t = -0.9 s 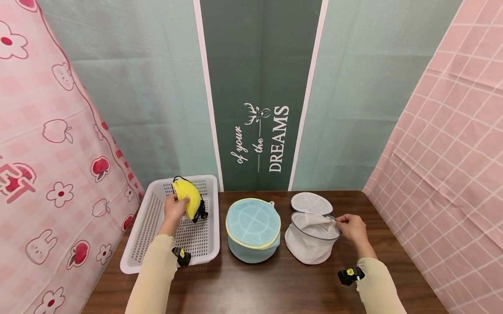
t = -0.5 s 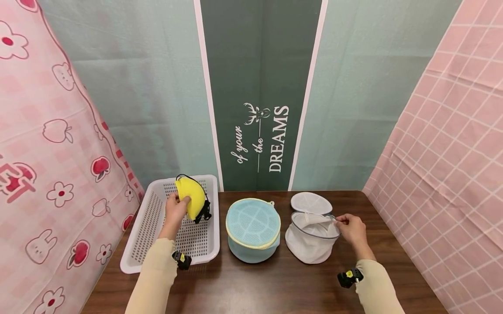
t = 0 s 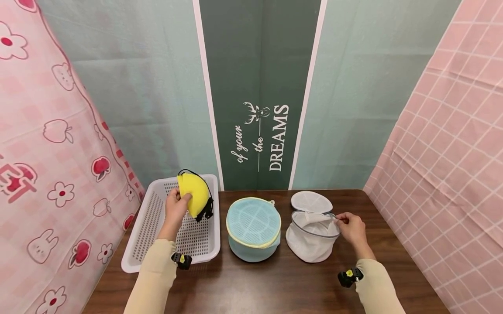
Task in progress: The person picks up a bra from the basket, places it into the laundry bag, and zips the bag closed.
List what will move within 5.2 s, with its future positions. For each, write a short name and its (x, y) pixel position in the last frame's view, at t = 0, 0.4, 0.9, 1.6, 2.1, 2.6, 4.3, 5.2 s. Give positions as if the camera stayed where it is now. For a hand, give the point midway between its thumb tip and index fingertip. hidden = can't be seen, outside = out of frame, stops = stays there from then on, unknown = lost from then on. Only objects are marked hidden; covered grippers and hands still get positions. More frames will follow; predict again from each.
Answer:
yellow bra with black straps: (196, 194) (199, 190) (202, 186) (212, 183) (226, 181) (238, 182) (276, 192) (294, 199)
left hand: (191, 193) (194, 190) (198, 186) (209, 183) (222, 183) (234, 184) (272, 197) (290, 202)

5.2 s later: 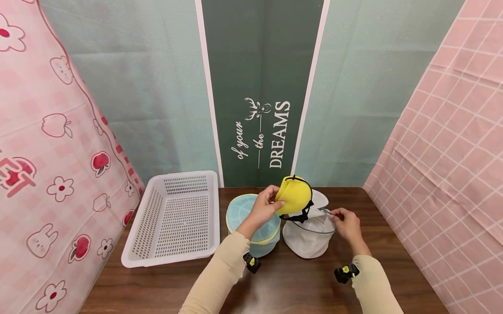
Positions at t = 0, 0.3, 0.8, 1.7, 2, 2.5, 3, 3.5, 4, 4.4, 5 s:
yellow bra with black straps: (295, 196) (300, 200) (307, 204) (314, 215) (313, 219) (314, 224) stops
left hand: (290, 199) (296, 201) (302, 205) (309, 215) (306, 216) (309, 222) (311, 223) (313, 230) (314, 236) (316, 235) (321, 239)

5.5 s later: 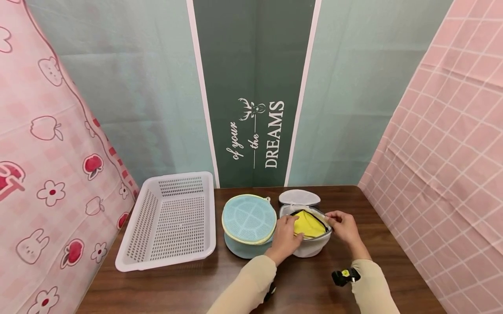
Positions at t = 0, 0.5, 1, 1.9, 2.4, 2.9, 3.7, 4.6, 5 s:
yellow bra with black straps: (309, 225) (305, 225) (305, 225) (305, 225) (305, 225) (305, 227) (300, 227) (297, 223) (297, 224)
left hand: (307, 228) (294, 226) (293, 228) (292, 228) (293, 229) stops
right hand: (334, 219) (334, 219) (334, 220) (334, 220) (336, 216) (328, 220) (306, 225) (301, 230) (301, 232)

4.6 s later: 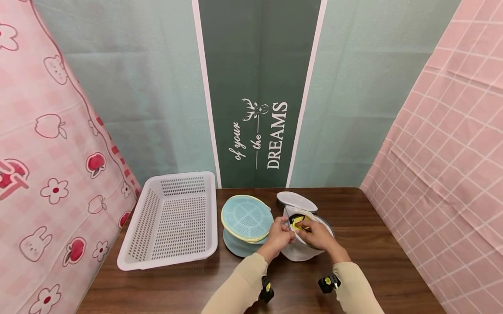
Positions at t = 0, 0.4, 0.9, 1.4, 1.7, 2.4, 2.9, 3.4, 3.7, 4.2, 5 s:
yellow bra with black straps: (299, 224) (299, 225) (300, 227) (301, 227) (301, 227) (300, 230) (306, 233) stops
right hand: (303, 232) (302, 233) (303, 233) (307, 235) (307, 235) (307, 232) (313, 218) (318, 208) (321, 204) (324, 205) (325, 210)

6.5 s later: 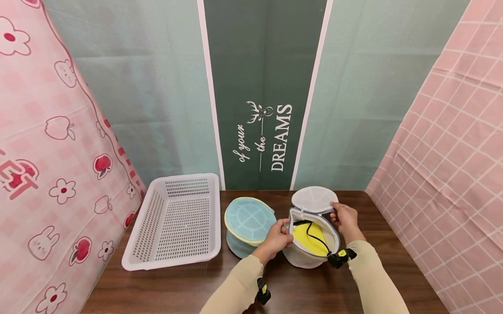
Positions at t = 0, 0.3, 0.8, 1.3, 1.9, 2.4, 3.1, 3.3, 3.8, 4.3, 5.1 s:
right hand: (339, 205) (343, 205) (345, 201) (347, 198) (345, 197) (347, 203) (343, 215) (343, 217) (340, 221) (344, 224) (341, 226)

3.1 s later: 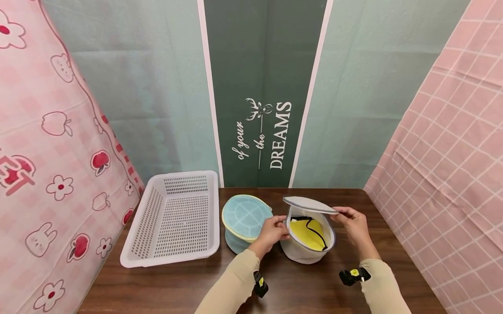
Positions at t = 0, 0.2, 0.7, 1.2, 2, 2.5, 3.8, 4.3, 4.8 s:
left hand: (294, 227) (294, 227) (291, 227) (291, 225) (290, 224) (290, 225) (290, 228) (288, 216) (289, 209)
right hand: (342, 213) (342, 215) (339, 219) (342, 222) (340, 224) (337, 216) (334, 217) stops

